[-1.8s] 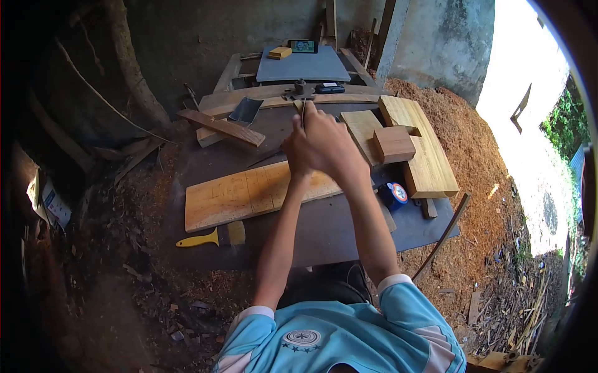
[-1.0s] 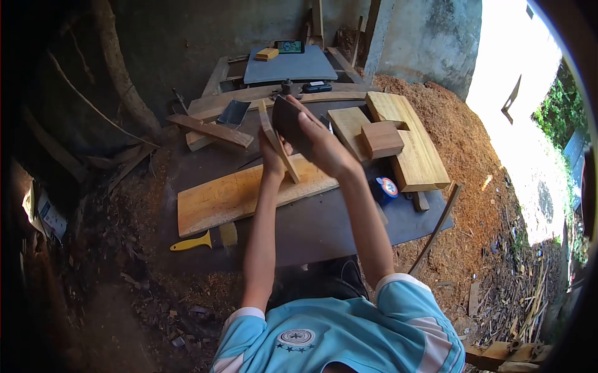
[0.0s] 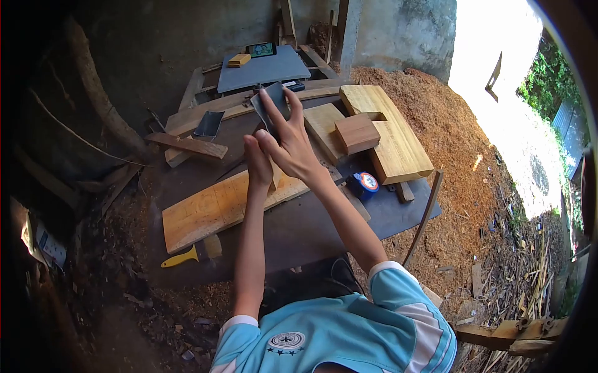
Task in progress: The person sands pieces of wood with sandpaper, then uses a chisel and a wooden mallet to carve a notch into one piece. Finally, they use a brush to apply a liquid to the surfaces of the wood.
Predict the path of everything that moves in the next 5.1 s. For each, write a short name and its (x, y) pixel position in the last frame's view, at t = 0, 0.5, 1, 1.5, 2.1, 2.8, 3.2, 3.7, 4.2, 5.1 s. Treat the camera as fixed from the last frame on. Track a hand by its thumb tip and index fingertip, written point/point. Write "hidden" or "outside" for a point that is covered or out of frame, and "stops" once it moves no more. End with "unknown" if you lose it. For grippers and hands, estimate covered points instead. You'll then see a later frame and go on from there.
small flat light wooden slat: (272, 175) (267, 140) (271, 148) (265, 153) (260, 162) (238, 175) (266, 160) (242, 169) (240, 163) (243, 154)
dark sandpaper sheet: (272, 107) (280, 96) (270, 109) (309, 101) (282, 150) (271, 177) (262, 182) (262, 182) (262, 182) (250, 172)
left hand: (243, 135)/(258, 115) (248, 131)/(272, 132) (257, 134)/(269, 135) (233, 123)/(275, 127) (231, 126)/(248, 132) (216, 139)/(230, 154) (257, 139)/(251, 156) (229, 131)/(236, 155) (219, 123)/(235, 136) (230, 138)/(237, 136)
right hand: (261, 140)/(262, 98) (281, 119)/(270, 99) (279, 134)/(265, 118) (319, 93)/(306, 107) (283, 170)/(278, 145) (279, 186)/(272, 164) (266, 175)/(287, 172) (293, 166)/(299, 162) (288, 198)/(286, 162) (259, 180)/(246, 159)

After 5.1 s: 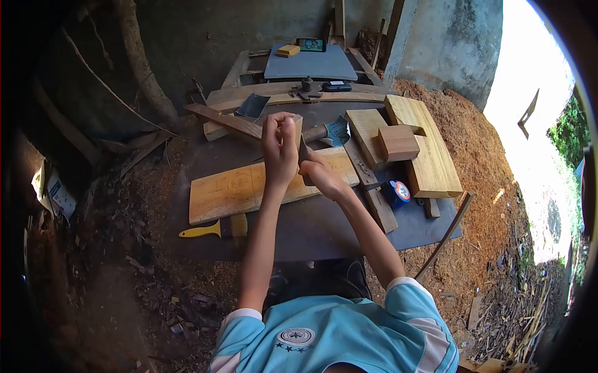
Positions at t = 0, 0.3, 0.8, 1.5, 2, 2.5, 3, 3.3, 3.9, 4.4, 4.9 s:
small flat light wooden slat: (296, 138) (285, 144) (287, 151) (299, 152) (281, 159) (273, 152) (289, 142) (295, 160) (294, 167) (288, 184) (287, 191)
dark sandpaper sheet: (305, 157) (293, 135) (299, 131) (320, 126) (295, 172) (288, 167) (330, 146) (315, 146) (313, 149) (320, 159) (313, 166)
left hand: (287, 120)/(293, 120) (272, 108)/(279, 112) (268, 108)/(273, 112) (296, 118)/(294, 128) (252, 126)/(257, 134) (246, 128)/(252, 126) (296, 148)/(289, 144) (293, 168)/(290, 160) (297, 173)/(297, 162) (297, 180)/(297, 175) (294, 183)/(295, 181)
right hand: (303, 167)/(292, 145) (296, 156)/(286, 124) (298, 151)/(283, 124) (306, 150)/(299, 121) (294, 176)/(281, 148) (289, 179)/(274, 145) (326, 160)/(322, 130) (312, 156)/(313, 129) (317, 164)/(314, 139) (332, 172)/(317, 156) (332, 181)/(315, 168)

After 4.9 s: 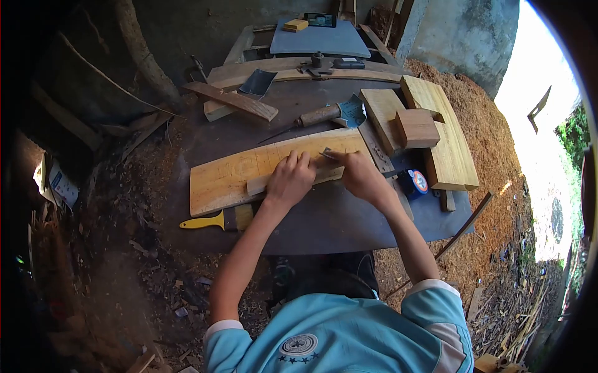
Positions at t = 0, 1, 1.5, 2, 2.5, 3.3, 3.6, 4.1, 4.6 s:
small flat light wooden slat: (297, 178) (299, 145) (271, 155) (279, 124) (300, 144) (264, 111) (294, 134) (294, 129) (294, 141)
dark sandpaper sheet: (330, 155) (320, 145) (312, 142) (300, 131) (314, 145) (270, 107) (293, 114) (310, 144) (306, 140)
left hand: (305, 170)/(305, 167) (305, 152)/(300, 140) (245, 180)/(239, 145) (289, 141)/(272, 105) (301, 136)/(269, 139) (254, 107)/(259, 103) (283, 104)/(286, 104) (258, 94)/(277, 113) (261, 105)/(272, 122)
right hand: (348, 169)/(329, 153) (320, 162)/(321, 131) (317, 159)/(310, 130) (306, 157)/(285, 107) (317, 168)/(307, 128) (283, 136)/(271, 92) (303, 136)/(289, 100) (310, 162)/(292, 131) (312, 159)/(290, 122)

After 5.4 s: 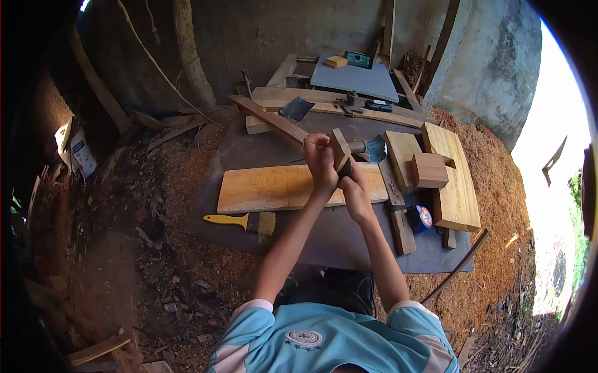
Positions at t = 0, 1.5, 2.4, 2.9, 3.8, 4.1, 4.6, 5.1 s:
small flat light wooden slat: (340, 153) hidden (337, 174) (323, 175) (340, 174) (350, 173) (359, 182) (362, 155)
dark sandpaper sheet: (347, 170) (347, 99) (346, 175) (319, 162) (340, 166) (349, 166) (364, 166) (379, 166)
left hand: (327, 146)/(327, 140) (343, 129)/(344, 132) (330, 154)/(322, 158) (304, 142)/(309, 137) (334, 166)/(329, 164) (345, 187)/(343, 179) (341, 189)/(364, 198) (360, 166)/(373, 143)
right hand: (343, 184)/(335, 148) (354, 118)/(347, 95) (351, 191)/(339, 161) (331, 190)/(320, 155) (347, 186)/(342, 158) (355, 187)/(347, 159) (364, 197)/(359, 174) (396, 169)/(404, 152)

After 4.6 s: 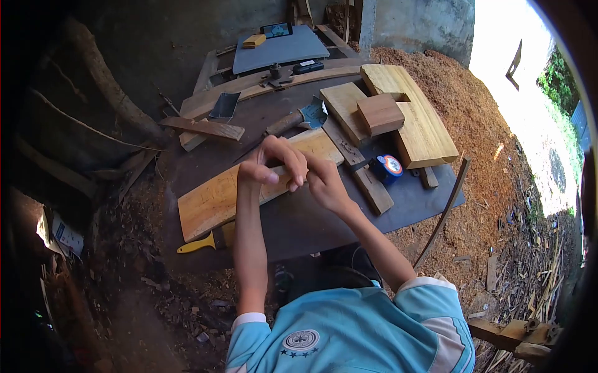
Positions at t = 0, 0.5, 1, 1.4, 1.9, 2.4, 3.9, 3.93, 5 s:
small flat light wooden slat: (283, 168) (287, 132) (162, 143) (170, 139) (205, 131) (243, 139) (249, 142) (250, 142) (230, 147)
dark sandpaper sheet: (306, 137) (323, 131) stops
yellow-handled paintbrush: (211, 240) (211, 240) (209, 237) (239, 240) (287, 183) (270, 158) (256, 106) (255, 106) (255, 114)
left hand: (265, 184)/(297, 182) (286, 146)/(297, 112) (125, 137)/(157, 107) (137, 130)/(168, 100) (174, 118)/(207, 104) (218, 129)/(243, 117) (227, 126)/(255, 122) (226, 126)/(254, 122) (241, 135)/(231, 112)
right hand: (310, 173)/(293, 151) (337, 128)/(339, 106) (217, 248)/(206, 230) (245, 247)/(237, 240) (283, 202)/(274, 188) (269, 166)/(263, 161) (254, 117)/(249, 111) (254, 117)/(248, 110) (261, 117)/(261, 102)

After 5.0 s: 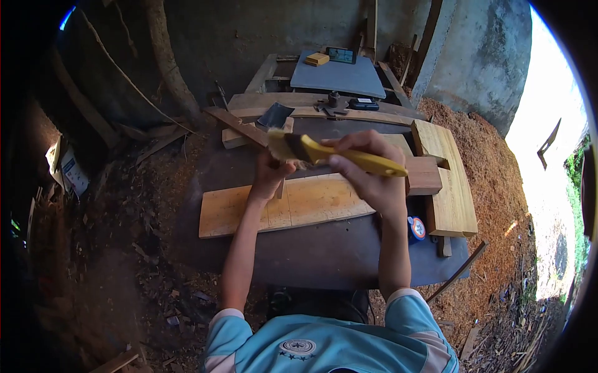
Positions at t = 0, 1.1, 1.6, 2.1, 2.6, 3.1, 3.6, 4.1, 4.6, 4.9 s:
small flat light wooden slat: (279, 168) (289, 153) (293, 150) (281, 168) (269, 176) (265, 173) (259, 172) (271, 174) (283, 175) (287, 178)
yellow-handled paintbrush: (325, 154) (334, 150) (345, 132) (351, 144) (301, 150) (298, 179) (303, 194) (328, 182) (406, 279) (373, 278)
left hand: (296, 162)/(289, 133) (290, 165)/(288, 136) (295, 163)/(286, 137) (294, 154)/(290, 135) (232, 142)/(258, 125) (234, 142)/(253, 131) (220, 142)/(236, 135) (235, 140)/(238, 135) (267, 144)/(258, 131) (279, 152)/(264, 134)
right hand: (333, 161)/(336, 146) (339, 152)/(342, 142) (347, 148)/(348, 138) (359, 162)/(361, 153) (317, 167)/(308, 163) (304, 174)/(301, 177) (307, 188)/(305, 189) (321, 173)/(318, 171) (398, 283)/(398, 275) (364, 288)/(363, 285)

